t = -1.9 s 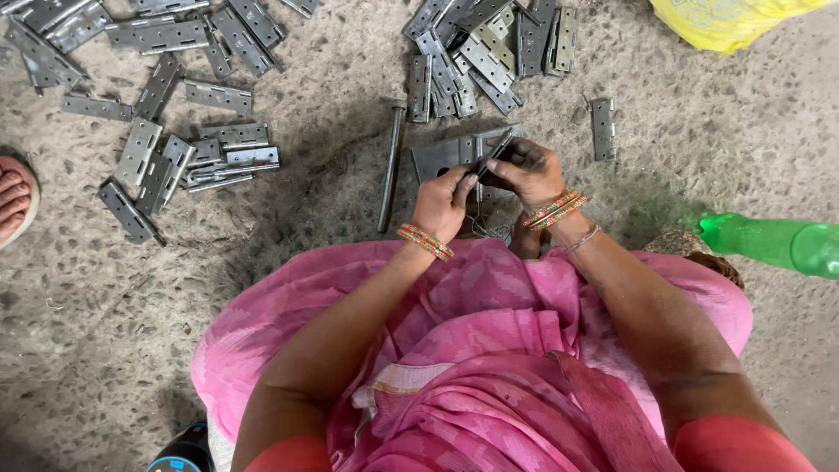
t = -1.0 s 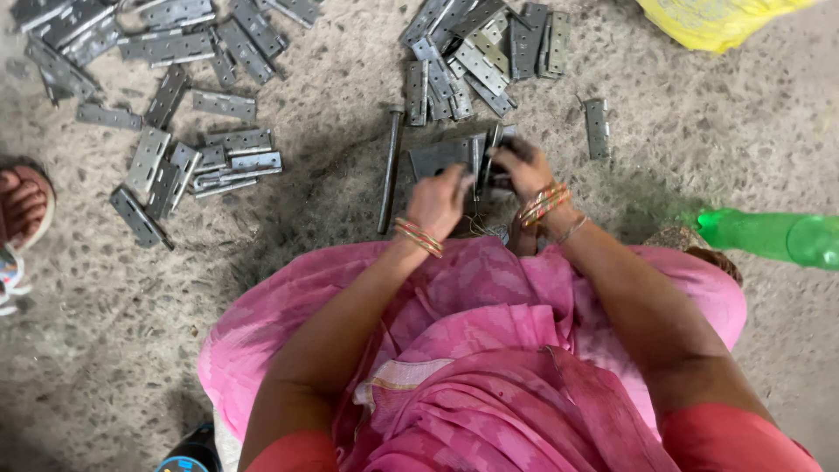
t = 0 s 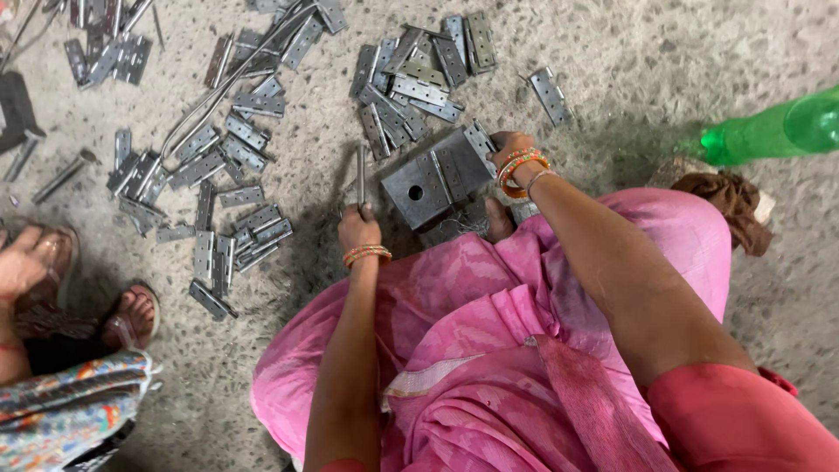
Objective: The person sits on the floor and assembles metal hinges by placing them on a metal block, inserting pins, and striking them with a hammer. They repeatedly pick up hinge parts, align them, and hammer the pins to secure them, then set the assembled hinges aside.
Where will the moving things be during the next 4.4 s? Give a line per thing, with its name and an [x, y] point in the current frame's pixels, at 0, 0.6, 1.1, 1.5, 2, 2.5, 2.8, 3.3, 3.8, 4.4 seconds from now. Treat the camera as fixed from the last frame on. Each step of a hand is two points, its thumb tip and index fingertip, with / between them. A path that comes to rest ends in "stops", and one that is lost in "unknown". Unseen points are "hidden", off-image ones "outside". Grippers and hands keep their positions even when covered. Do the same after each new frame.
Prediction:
long steel bolt used as hammer: [362, 181] [453, 150] [430, 201] [416, 210] [399, 140] [451, 174] [404, 146] [439, 165] [446, 173] [345, 226]
steel hinge: [481, 147] [470, 166] [466, 148] [462, 142] [466, 145] [468, 149] [466, 156] [470, 163] [473, 163] [474, 153]
left hand: [368, 190]/[360, 195] [427, 174]/[437, 147] [410, 227]/[409, 215] [399, 238]/[397, 222] [404, 199]/[396, 187] [445, 193]/[437, 200] [415, 200]/[411, 204] [429, 216]/[421, 214] [434, 216]/[424, 215] [354, 211]/[353, 215]
right hand: [479, 153]/[483, 131] [478, 159]/[496, 149] [462, 171]/[481, 150] [462, 160]/[473, 130] [461, 166]/[484, 132] [460, 168]/[482, 141] [465, 172]/[483, 152] [469, 172]/[503, 150] [476, 172]/[508, 154] [469, 150]/[490, 141]

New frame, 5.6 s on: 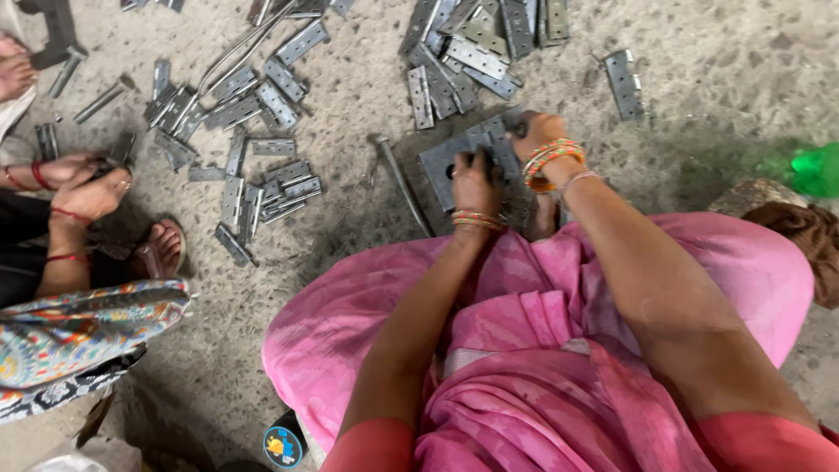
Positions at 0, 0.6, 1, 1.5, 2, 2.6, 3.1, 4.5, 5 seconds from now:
steel hinge: [421, 97] [420, 90] [415, 92] [423, 111] [487, 134] [466, 157] [477, 160] [496, 156] [483, 157]
steel hinge: [443, 79] [443, 79] [443, 79] [443, 79] [443, 79] [443, 79] [443, 79] [433, 68] [429, 92]
left hand: [499, 158]/[484, 137] [432, 106]/[403, 93] [435, 107]/[397, 98] [433, 114]/[425, 101] [477, 152]/[473, 137] [465, 171]/[466, 166] [480, 176]/[483, 169] [461, 76]/[409, 66] [442, 109]/[430, 114]
right hand: [493, 132]/[512, 116] [498, 141]/[524, 120] [494, 142]/[520, 121] [506, 98]/[511, 87] [482, 112]/[498, 103] [465, 149]/[464, 123] [477, 147]/[475, 114] [496, 143]/[501, 109] [492, 147]/[504, 106]

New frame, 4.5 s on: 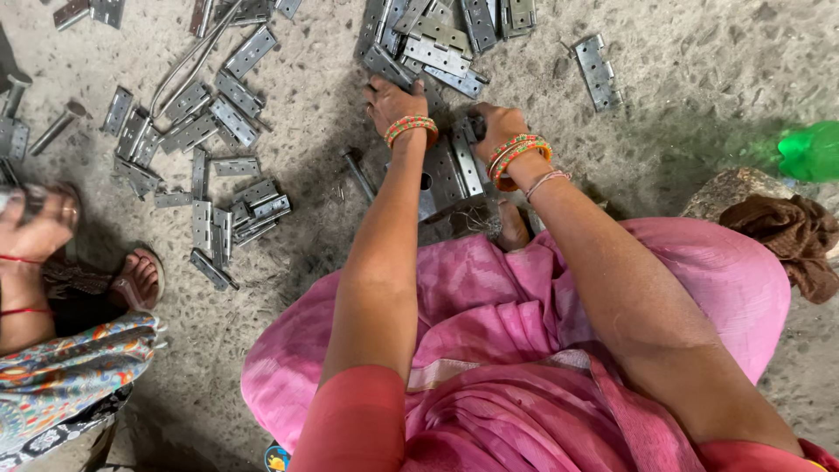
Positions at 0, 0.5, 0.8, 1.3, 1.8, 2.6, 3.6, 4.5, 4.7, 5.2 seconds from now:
steel hinge: [389, 69] [390, 94] [348, 103] [381, 130] [434, 132] [455, 145] [429, 167] [451, 158] [448, 155] [455, 151]
shiny steel hinge: [437, 56] [437, 56] [437, 56] [437, 56] [437, 56] [437, 56] [437, 56] [437, 56] [437, 56] [434, 24]
left hand: [421, 74]/[365, 68] [405, 110]/[395, 115] [359, 115]/[352, 106] [397, 156]/[379, 150] [439, 162]/[423, 149] [453, 158]/[452, 150] [437, 175]/[435, 172] [476, 189]/[464, 178] [470, 165]/[458, 156] [450, 136]/[449, 135]
right hand: [466, 142]/[468, 104] [462, 145]/[471, 101] [459, 142]/[465, 102] [469, 128]/[470, 86] [436, 105]/[457, 72] [457, 130]/[436, 108] [474, 106]/[472, 80] [518, 85]/[513, 63] [486, 57]/[483, 33] [441, 55]/outside

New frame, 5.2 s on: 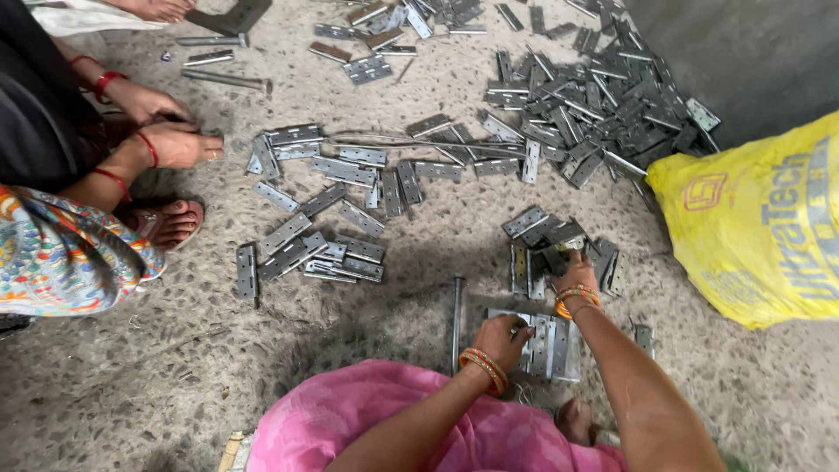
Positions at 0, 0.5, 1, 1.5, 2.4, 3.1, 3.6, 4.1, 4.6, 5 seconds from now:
steel hinge: [527, 341] [526, 340] [521, 342] [509, 334] [500, 337] hidden hidden hidden hidden hidden
shiny steel hinge: [561, 258] [563, 266] [552, 316] [551, 354] [542, 350] hidden hidden hidden hidden hidden
left hand: [532, 329]/[524, 326] [530, 315]/[521, 312] [530, 319]/[519, 321] [514, 335]/[507, 326] [503, 358]/[502, 331] [537, 359]/[539, 339] [541, 350]/[537, 328] [527, 342]/[536, 318] [476, 337]/[480, 314] [442, 344]/[429, 322]
right hand: [543, 273]/[570, 244] [571, 266]/[568, 249] [556, 310]/[559, 297] [565, 354]/[568, 336] [564, 332]/[565, 336] [526, 328]/[556, 346] [543, 330]/[569, 328] [521, 338]/[551, 318] [513, 338]/[529, 320] [515, 341]/[533, 321]

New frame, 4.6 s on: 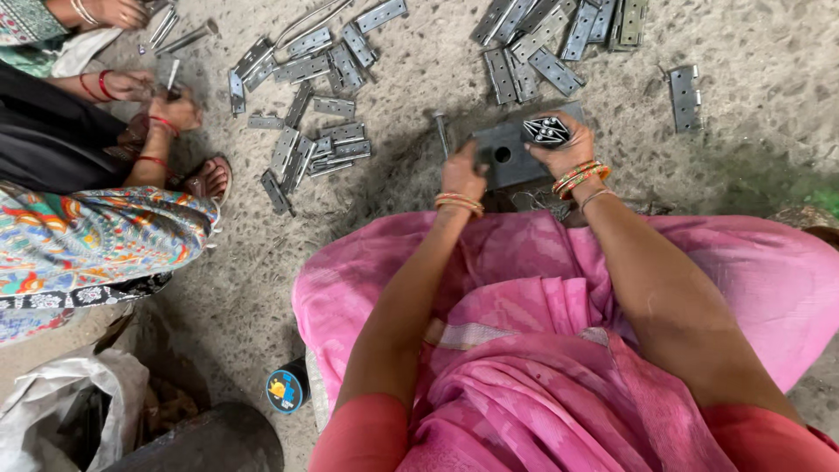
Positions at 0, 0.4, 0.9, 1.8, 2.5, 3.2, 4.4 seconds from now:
long steel bolt used as hammer: [444, 139] [447, 151] [427, 117] [523, 131] [541, 142] [536, 118] [420, 116]
stack of steel hinges: [547, 131] [545, 132] [539, 136] [541, 135] [541, 136] [555, 135] [576, 105]
left hand: [485, 159]/[480, 134] [461, 181]/[441, 166] [441, 151]/[442, 153] [500, 170]/[498, 148] [517, 178]/[517, 155] [512, 164]/[516, 161] [454, 139]/[447, 129]
right hand: [519, 143]/[529, 116] [516, 144]/[528, 113] [519, 148]/[527, 121] [520, 150]/[530, 123] [518, 145]/[527, 120] [531, 144]/[543, 122] [550, 107]/[570, 92]

